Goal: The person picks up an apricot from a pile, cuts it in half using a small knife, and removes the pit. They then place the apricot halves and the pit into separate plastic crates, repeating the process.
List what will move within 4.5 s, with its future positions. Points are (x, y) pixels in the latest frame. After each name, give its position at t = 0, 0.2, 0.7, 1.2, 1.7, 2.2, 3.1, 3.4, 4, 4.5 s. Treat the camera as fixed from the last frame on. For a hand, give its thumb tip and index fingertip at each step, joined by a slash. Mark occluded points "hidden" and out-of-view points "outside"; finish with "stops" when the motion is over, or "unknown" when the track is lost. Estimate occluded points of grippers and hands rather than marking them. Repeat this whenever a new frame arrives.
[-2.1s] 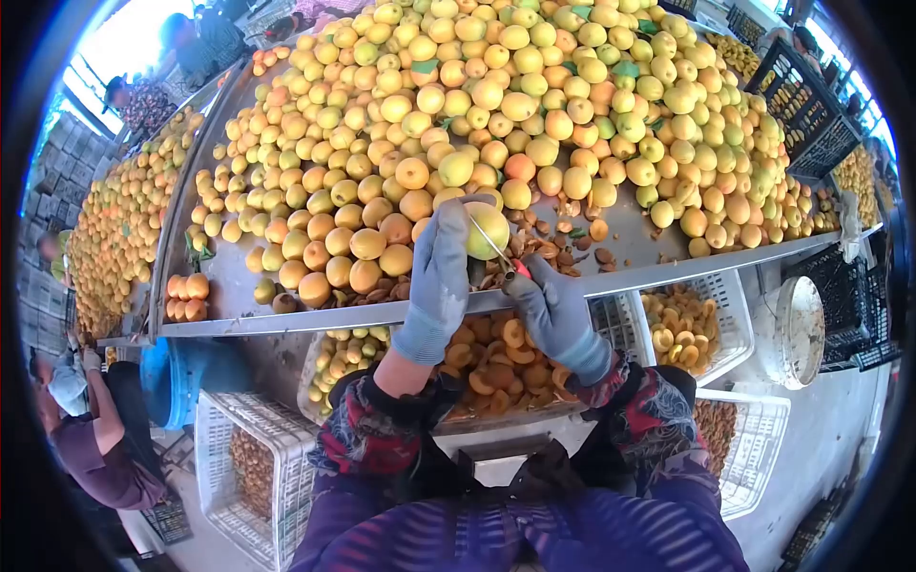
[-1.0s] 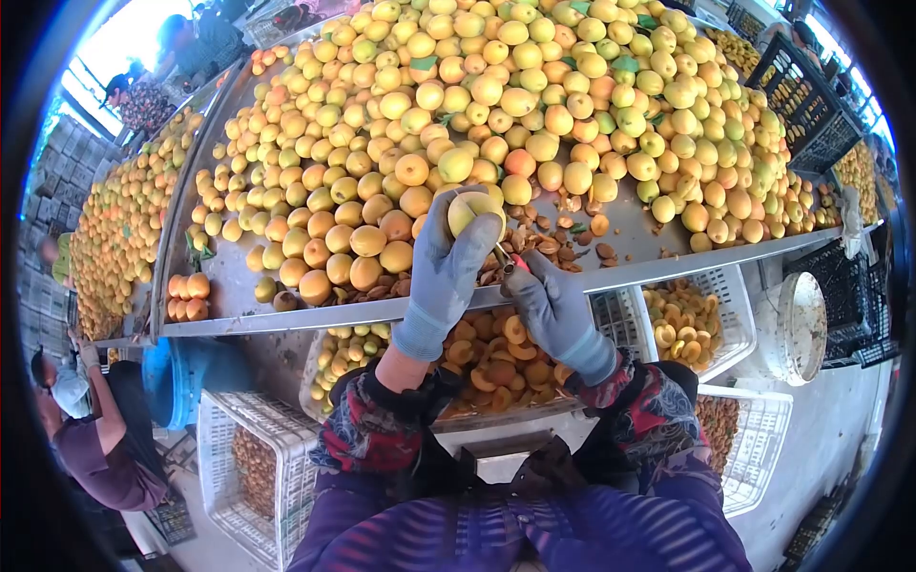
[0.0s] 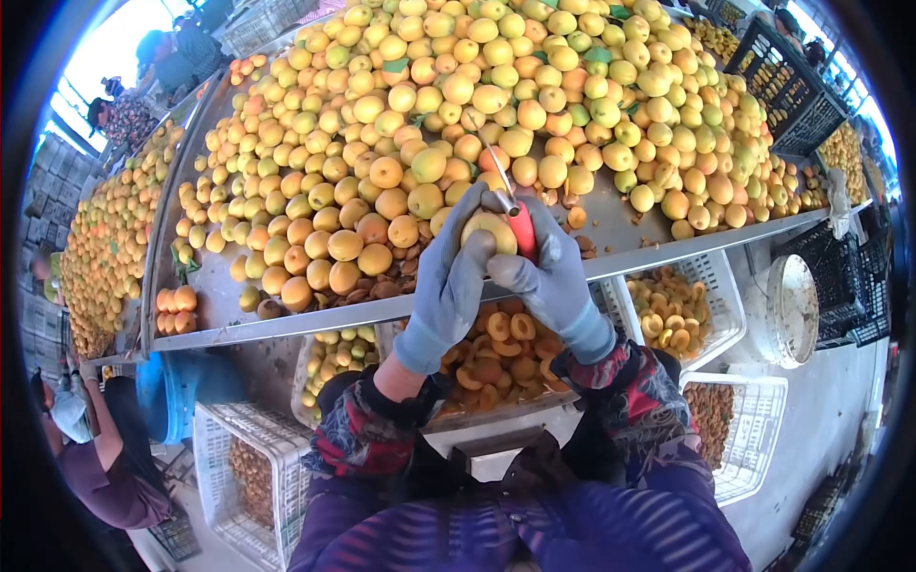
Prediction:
red-handled curved knife: (512, 207) (504, 225) (544, 194) (734, 241) (617, 178) (615, 190) (614, 176) (617, 180) (619, 201) (596, 175)
yellow apricot: (488, 236) (483, 247) (470, 240) (483, 243) (497, 256) (493, 260) (494, 263) (491, 262) (498, 270) (498, 268)
left hand: (482, 235)/(484, 195) (461, 238)/(481, 214) (441, 210)/(490, 217) (479, 246)/(495, 206) (514, 281)/(517, 227) (518, 281)/(514, 234) (520, 281)/(508, 241) (515, 276)/(502, 235) (521, 292)/(521, 250) (522, 286)/(504, 227)
right hand: (489, 260)/(493, 211) (467, 272)/(476, 226) (554, 210)/(509, 240) (713, 251)/(702, 261) (589, 163)/(554, 195) (559, 192)/(535, 220) (589, 172)/(547, 199) (596, 178)/(552, 206) (586, 209)/(538, 230) (605, 157)/(565, 181)

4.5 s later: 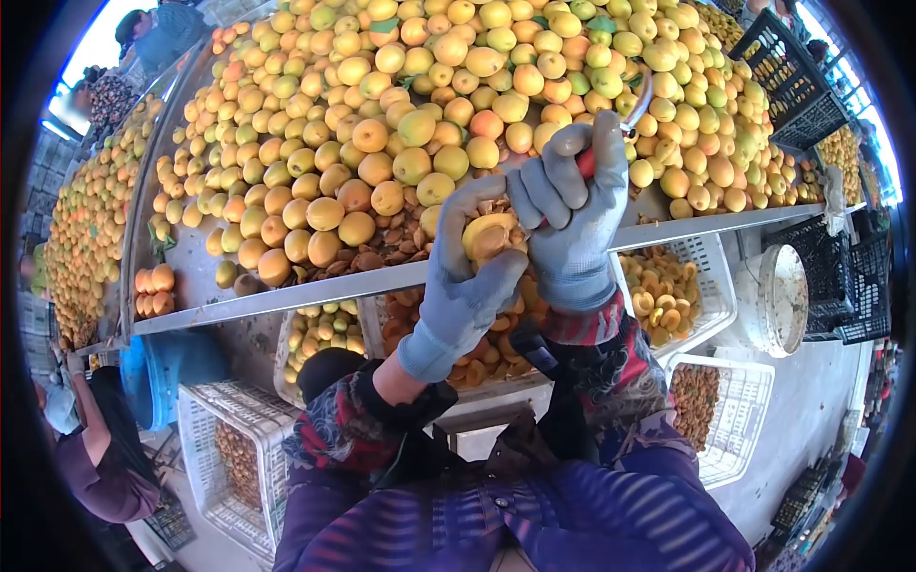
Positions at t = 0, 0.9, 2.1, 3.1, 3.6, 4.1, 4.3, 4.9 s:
red-handled curved knife: (608, 143) (628, 154) (509, 175) (587, 160) (543, 177) (487, 203) (481, 210) (464, 210)
yellow apricot: (492, 240) (485, 215) (473, 218) hidden hidden hidden hidden hidden
yellow apricot: (435, 190) (435, 190) hidden (440, 183) (439, 158) (445, 198) (450, 206) (441, 207)
left hand: (519, 262)/(500, 195) (490, 205)/(498, 195) (410, 171)/(491, 184) (440, 202)/(441, 176) (414, 150)/(434, 137) (407, 174)/(451, 172) (416, 175)/(467, 181) (400, 171)/(458, 192)
right hand: (617, 125)/(574, 147) (648, 138)/(608, 146) (496, 207)/(512, 191) (567, 197)/(567, 183) (543, 193)/(520, 199) (506, 215)/(479, 232) (502, 219)/(473, 237) (465, 228)/(452, 227)

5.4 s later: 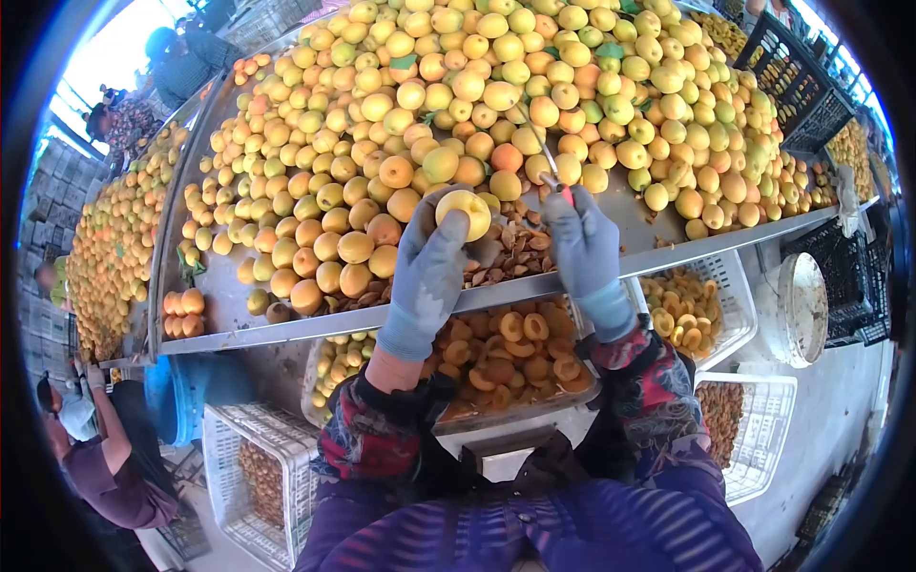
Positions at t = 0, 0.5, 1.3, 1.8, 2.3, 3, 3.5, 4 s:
red-handled curved knife: (557, 182) (507, 240) (498, 237) (489, 247) (481, 252) (488, 246) (493, 248) (545, 191)
yellow apricot: (464, 216) (465, 217) (465, 209) (449, 209) (443, 211) (454, 208) (458, 212) (477, 224)
left hand: (450, 210)/(469, 189) (451, 224)/(477, 183) (469, 221)/(463, 176) (447, 213)/(444, 178) (426, 209)/(431, 180) (438, 205)/(446, 183) (448, 208)/(459, 191) (456, 210)/(481, 204)
right hand: (540, 205)/(546, 221) (525, 268)/(503, 263) (498, 257)/(493, 259) (480, 264)/(491, 271) (476, 273)/(493, 260) (481, 268)/(499, 264) (481, 265)/(493, 259) (531, 222)/(522, 201)

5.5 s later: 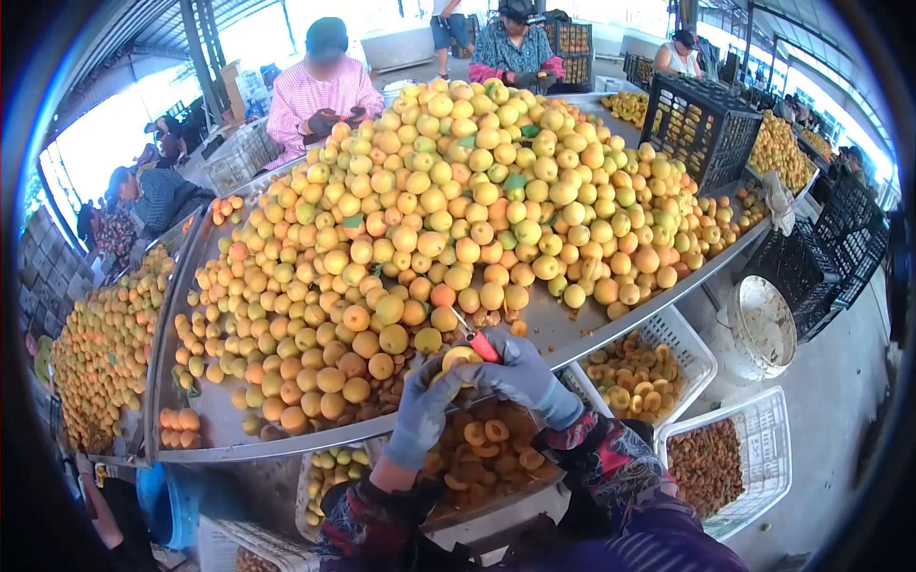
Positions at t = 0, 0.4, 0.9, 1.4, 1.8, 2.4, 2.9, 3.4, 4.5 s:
red-handled curved knife: (474, 337) (464, 337) (459, 326) (456, 339) (460, 337) (438, 349) (454, 336) (462, 332) (427, 363)
yellow apricot: (459, 366) (444, 368) (443, 370) (438, 378) (441, 376) (417, 370) (436, 370) (440, 377) (421, 388)
left hand: (454, 368)/(460, 356) (428, 363)/(437, 356) (419, 362)/(441, 364) (421, 358)/(441, 361) (415, 358)/(444, 363) (428, 374)/(420, 349) (441, 376)/(433, 355) (457, 387)/(443, 358) (423, 370)/(421, 354)
right hand: (465, 366)/(463, 347) (451, 370)/(448, 352) (456, 351)/(446, 366) (447, 377)/(439, 356) (449, 370)/(442, 356) (442, 371)/(445, 356) (459, 359)/(458, 362) (464, 356)/(454, 370) (439, 392)/(434, 348)

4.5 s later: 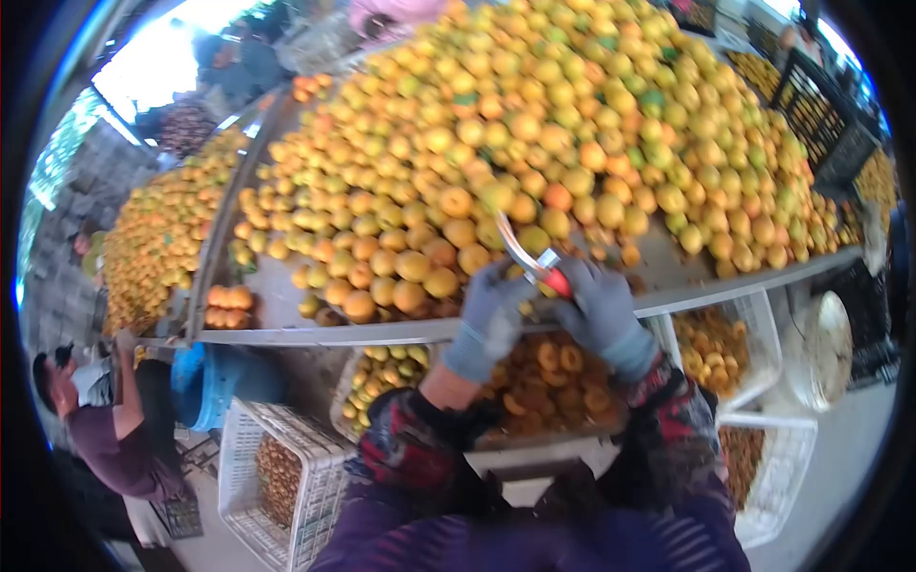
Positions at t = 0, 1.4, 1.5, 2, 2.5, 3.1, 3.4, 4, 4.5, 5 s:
red-handled curved knife: (541, 269) (579, 264) (586, 330) (759, 235) (658, 227) (552, 252) (561, 248) (542, 268) (545, 258) (609, 214)
yellow apricot: (527, 297) (615, 285) (621, 284) hidden hidden hidden hidden hidden hidden hidden
yellow apricot: hidden hidden hidden (523, 269) (515, 239) (523, 267) (502, 253) (513, 260) (512, 254) (551, 296)
left hand: (534, 276)/(534, 257) (531, 268)/(547, 253) (617, 286)/(620, 266) (545, 269)/(540, 241) (501, 234)/(507, 223) (502, 240)/(522, 245) (478, 228)/(513, 233) (503, 250)/(520, 239) (511, 251)/(520, 240) (551, 283)/(564, 275)
right hand: (545, 306)/(555, 253) (572, 305)/(596, 258) (582, 366)/(607, 305) (742, 252)/(731, 240) (654, 248)/(639, 245) (554, 279)/(522, 267) (569, 258)/(549, 265) (548, 285)/(537, 300) (544, 271)/(531, 279) (610, 227)/(595, 245)

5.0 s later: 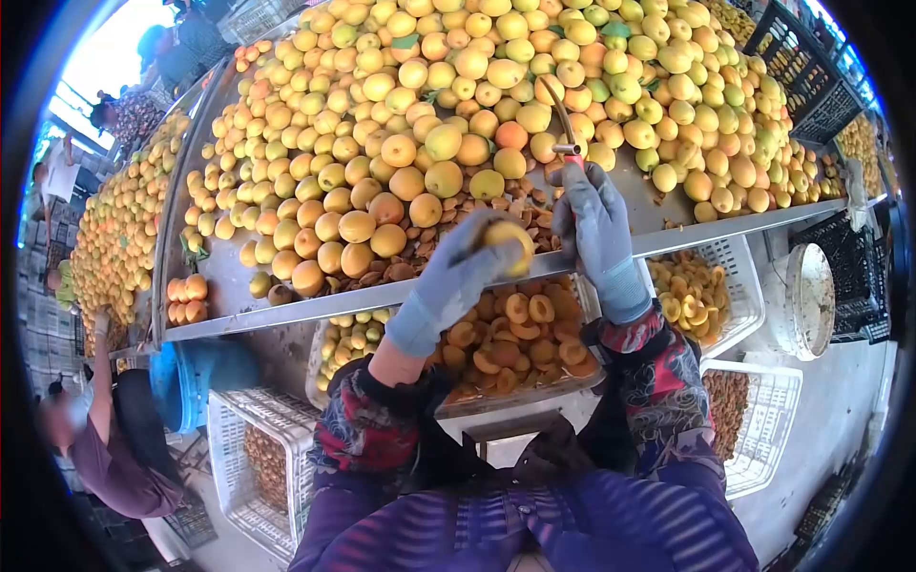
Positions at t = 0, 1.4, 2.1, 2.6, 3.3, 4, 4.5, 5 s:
red-handled curved knife: (571, 150) (498, 216) (499, 228) (501, 230) (497, 234) (538, 176) (535, 208) (539, 217)
yellow apricot: (507, 247) (459, 187) (451, 195) (453, 201) (451, 203) (508, 213) (505, 239) (492, 245)
left hand: (505, 233)/(521, 222) (435, 195)/(467, 167) (458, 210)/(458, 166) (477, 220)/(452, 166) (453, 206)/(458, 173) (514, 234)/(498, 179) (497, 230)/(508, 208) (456, 216)/(503, 219)
right hand: (573, 165)/(556, 186) (494, 238)/(501, 240) (498, 247)/(507, 251) (500, 250)/(510, 248) (496, 252)/(513, 247) (524, 220)/(508, 186) (505, 237)/(503, 224) (514, 239)/(504, 228)

